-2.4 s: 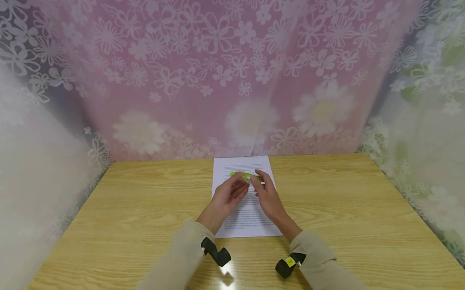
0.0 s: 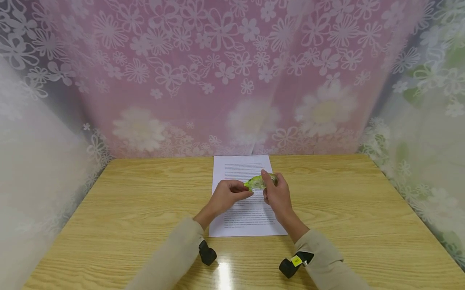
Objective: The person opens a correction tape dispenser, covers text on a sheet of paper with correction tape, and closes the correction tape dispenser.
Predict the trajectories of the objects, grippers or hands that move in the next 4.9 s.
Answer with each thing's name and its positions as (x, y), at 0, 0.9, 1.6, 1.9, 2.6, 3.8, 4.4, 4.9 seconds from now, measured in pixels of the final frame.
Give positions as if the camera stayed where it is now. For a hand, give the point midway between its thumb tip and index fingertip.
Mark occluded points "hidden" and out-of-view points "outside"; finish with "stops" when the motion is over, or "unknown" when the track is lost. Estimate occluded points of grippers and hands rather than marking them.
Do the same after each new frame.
green correction tape dispenser: (259, 182) (266, 177) (271, 179) (271, 180) (272, 181) (250, 165) (237, 166) (238, 166)
left hand: (257, 192) (225, 173) (226, 179) stops
right hand: (268, 175) (280, 172) (284, 172) (283, 174) (284, 175) (252, 160) (239, 162) (238, 163)

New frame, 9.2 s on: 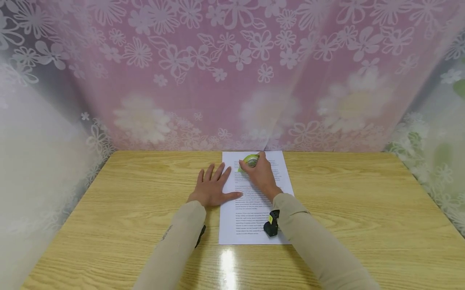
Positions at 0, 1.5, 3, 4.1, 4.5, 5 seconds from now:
green correction tape dispenser: (251, 161) (257, 161) (263, 162) (268, 161) (271, 161) (273, 162)
right hand: (251, 159) (259, 159) (265, 160) (270, 159) (272, 159) (275, 158)

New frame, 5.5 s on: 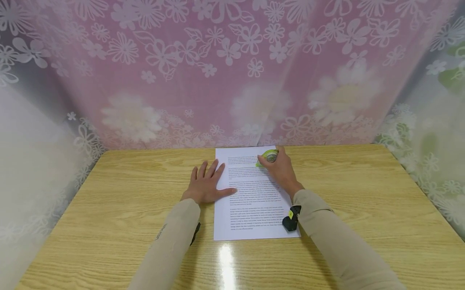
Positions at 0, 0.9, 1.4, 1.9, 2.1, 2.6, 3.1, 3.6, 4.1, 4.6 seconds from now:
green correction tape dispenser: (269, 156) (274, 156) (276, 156) (277, 156) (279, 157) (281, 156) (283, 156) (283, 156) (285, 156) (289, 155)
right hand: (271, 153) (274, 154) (277, 153) (279, 153) (280, 153) (282, 153) (284, 153) (285, 153) (286, 153) (291, 150)

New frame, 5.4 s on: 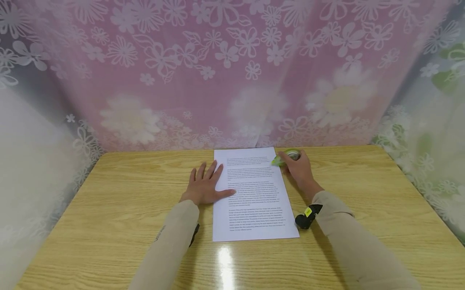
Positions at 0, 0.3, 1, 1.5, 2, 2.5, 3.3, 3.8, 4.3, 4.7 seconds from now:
green correction tape dispenser: (287, 157) (274, 156) (240, 161) (240, 161) (239, 161) (239, 160) (241, 161) (243, 160) (246, 160) (247, 160)
right hand: (288, 152) (275, 152) (242, 156) (241, 158) (240, 158) (240, 157) (242, 158) (245, 157) stops

